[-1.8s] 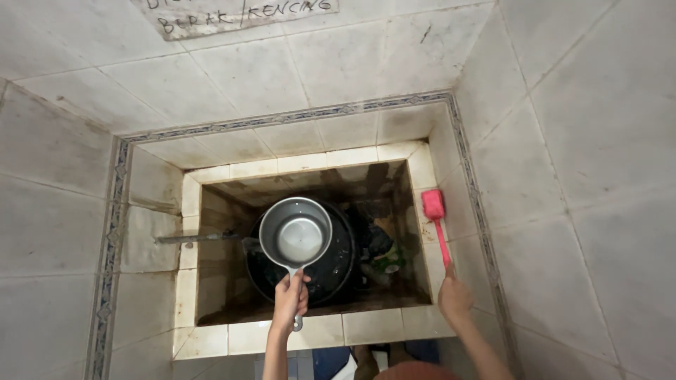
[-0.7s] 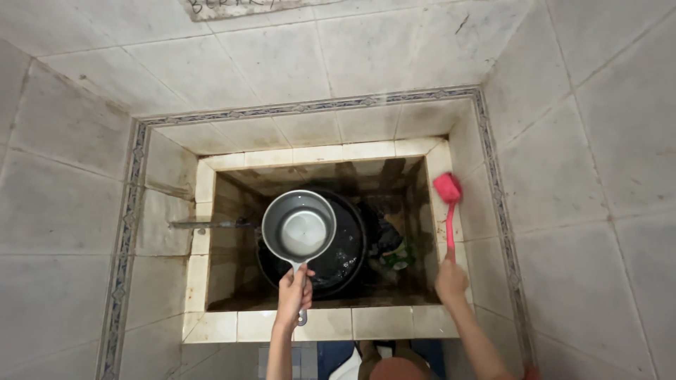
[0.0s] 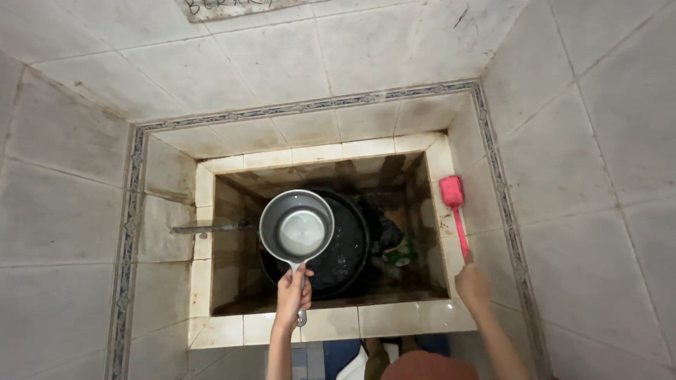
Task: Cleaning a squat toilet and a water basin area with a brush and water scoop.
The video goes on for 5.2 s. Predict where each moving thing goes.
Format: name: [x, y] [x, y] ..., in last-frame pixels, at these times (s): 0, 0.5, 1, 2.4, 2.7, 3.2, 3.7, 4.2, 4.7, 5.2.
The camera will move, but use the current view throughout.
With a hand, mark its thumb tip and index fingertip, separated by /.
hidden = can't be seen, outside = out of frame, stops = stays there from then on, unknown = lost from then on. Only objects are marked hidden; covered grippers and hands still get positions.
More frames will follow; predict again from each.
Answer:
gray water scoop: [297, 231] [298, 231] [301, 230] [317, 222] [318, 219] [317, 221] [317, 215] [317, 219] [318, 224] [304, 230]
pink long-handled scrub brush: [456, 211] [448, 167] [456, 209] [447, 181] [453, 215] [444, 174] [450, 193] [454, 203] [450, 165] [455, 215]
left hand: [301, 266]/[309, 275] [303, 265]/[311, 274] [304, 263]/[313, 273] [318, 256]/[327, 267] [320, 254]/[327, 265] [319, 254]/[327, 262] [320, 252]/[329, 259] [319, 255]/[327, 262] [320, 260]/[328, 268] [308, 266]/[317, 273]
right hand: [466, 268]/[470, 251] [454, 205]/[459, 198] [476, 253]/[475, 246] [461, 210]/[459, 210] [474, 266]/[476, 258] [458, 207]/[459, 202] [464, 246]/[464, 233] [469, 242]/[467, 236] [461, 199]/[461, 199] [479, 252]/[481, 255]

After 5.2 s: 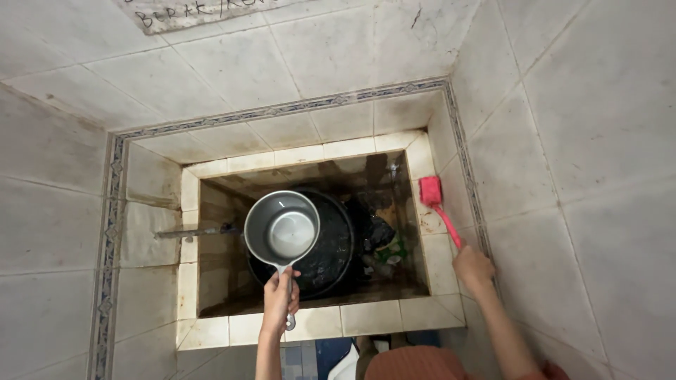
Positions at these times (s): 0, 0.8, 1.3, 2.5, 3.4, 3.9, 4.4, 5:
gray water scoop: [282, 233] [282, 236] [290, 236] [276, 244] [283, 229] [279, 242] [268, 252] [280, 247]
pink long-handled scrub brush: [438, 210] [436, 215] [424, 171] [435, 214] [437, 232] [427, 172] [378, 173] [395, 173]
left hand: [286, 269]/[297, 275] [287, 272]/[296, 279] [292, 272]/[301, 280] [281, 278]/[291, 286] [285, 262]/[294, 271] [284, 278]/[295, 286] [273, 289]/[285, 295] [283, 285]/[293, 292]
right hand: [462, 246]/[466, 249] [458, 256]/[458, 256] [436, 200]/[438, 195] [452, 264]/[458, 251] [455, 275]/[457, 273] [438, 209]/[438, 207] [394, 197]/[394, 193] [416, 194]/[416, 192]

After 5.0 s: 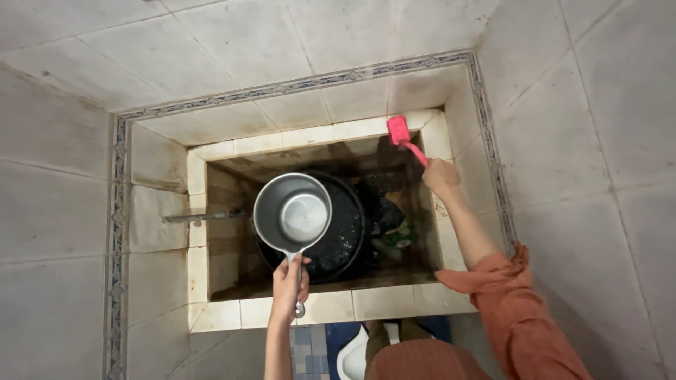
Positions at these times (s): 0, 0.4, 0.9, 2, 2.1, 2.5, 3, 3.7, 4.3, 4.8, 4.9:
gray water scoop: [293, 217] [269, 233] [192, 256] [170, 267] [178, 267] [213, 255] [222, 227] [187, 245] [171, 252] [147, 267] [144, 271]
pink long-handled scrub brush: [408, 145] [429, 137] [343, 146] [318, 143] [341, 137] [346, 134] [403, 127] [332, 133] [337, 138] [248, 149] [225, 155]
left hand: [297, 255]/[307, 262] [277, 269]/[288, 273] [204, 290]/[218, 293] [181, 300]/[194, 302] [190, 299]/[203, 301] [221, 285]/[234, 288] [227, 262]/[238, 267] [195, 276]/[207, 279] [180, 282]/[193, 284] [153, 302]/[168, 304] [150, 305]/[164, 306]
right hand: [429, 166]/[429, 164] [444, 158]/[441, 156] [364, 168]/[361, 162] [357, 172]/[359, 166] [384, 170]/[386, 165] [398, 171]/[386, 152] [444, 172]/[450, 175] [382, 174]/[372, 158] [386, 179]/[382, 167] [303, 177]/[285, 163] [272, 180]/[256, 167]

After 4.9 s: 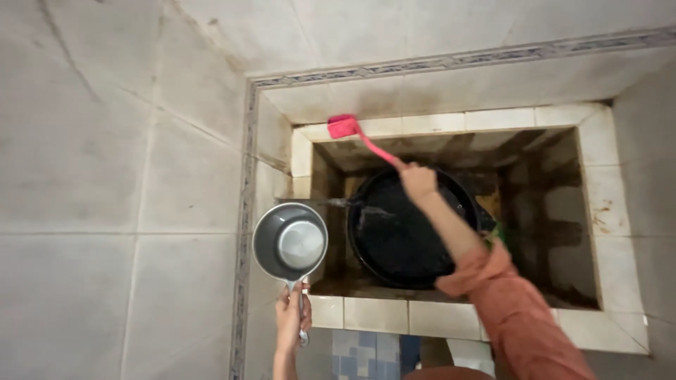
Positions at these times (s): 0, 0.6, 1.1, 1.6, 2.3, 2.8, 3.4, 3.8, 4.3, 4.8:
gray water scoop: [290, 247] [289, 233] [293, 241] [301, 240] [315, 247] [339, 241] [366, 213] [373, 203] [350, 219] [354, 224]
pink long-handled scrub brush: [363, 136] [453, 129] [367, 134] [437, 129] [437, 131] [474, 125] [589, 123] [501, 130] [591, 135] [540, 138]
left hand: [297, 285]/[307, 288] [295, 271]/[306, 274] [299, 279]/[309, 282] [310, 278]/[320, 280] [327, 285]/[338, 286] [352, 279]/[362, 282] [373, 252]/[381, 263] [381, 244]/[388, 256] [358, 258]/[367, 269] [361, 263]/[370, 275]
right hand: [409, 171]/[394, 154] [513, 186]/[499, 164] [406, 170]/[396, 154] [493, 167]/[488, 152] [493, 153]/[492, 151] [535, 140]/[543, 146] [672, 158]/[670, 161] [566, 174]/[548, 152] [663, 191]/[649, 172] [616, 186]/[608, 181]

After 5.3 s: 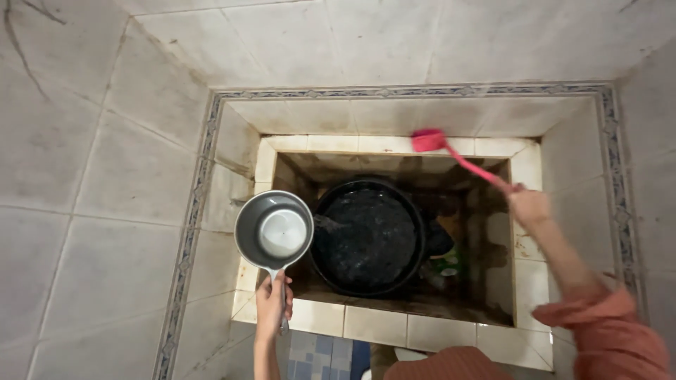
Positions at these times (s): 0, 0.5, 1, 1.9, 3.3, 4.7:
gray water scoop: [274, 235] [258, 238] [254, 242] [229, 262] [223, 256] [235, 254]
pink long-handled scrub brush: [453, 153] [445, 149] [386, 144] [381, 142] [300, 146] [419, 151]
left hand: [279, 272]/[288, 281] [266, 273]/[277, 282] [263, 277]/[275, 285] [238, 297]/[251, 305] [225, 294]/[236, 302] [237, 291]/[249, 301]
right hand: [511, 194]/[498, 177] [510, 190]/[490, 171] [441, 177]/[423, 159] [442, 181]/[421, 162] [348, 178]/[333, 160] [470, 171]/[477, 165]

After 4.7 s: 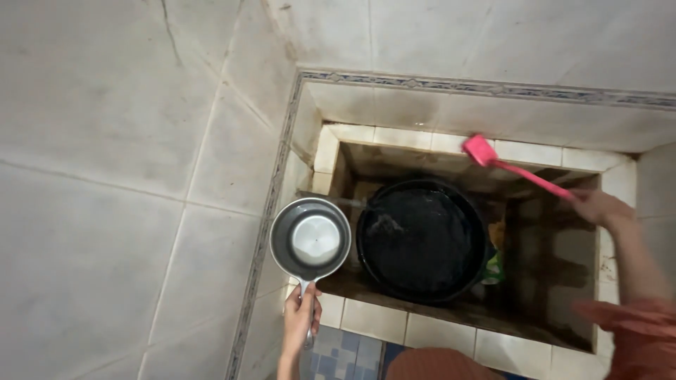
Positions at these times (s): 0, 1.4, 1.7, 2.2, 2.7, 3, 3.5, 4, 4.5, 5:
gray water scoop: [311, 244] [439, 217] [461, 232] [470, 239] [470, 243] [490, 234] [473, 229] [488, 234] [559, 254] [592, 271]
pink long-handled scrub brush: [503, 165] [632, 263] [643, 263] [650, 277] [647, 213] [648, 278] [625, 274] [616, 332] [626, 335] [652, 260]
left hand: [310, 284]/[319, 295] [422, 259]/[421, 271] [449, 274]/[448, 288] [462, 286]/[461, 298] [462, 287]/[462, 302] [478, 280]/[475, 292] [451, 267]/[446, 279] [462, 266]/[454, 278] [532, 289]/[523, 303] [574, 315]/[569, 330]
right hand: [563, 196]/[568, 191] [660, 325]/[662, 331] [662, 331]/[667, 318] [673, 334]/[665, 317] [667, 254]/[662, 239] outside/[673, 322] [637, 331]/[637, 312] outside outside [657, 299]/[650, 295]

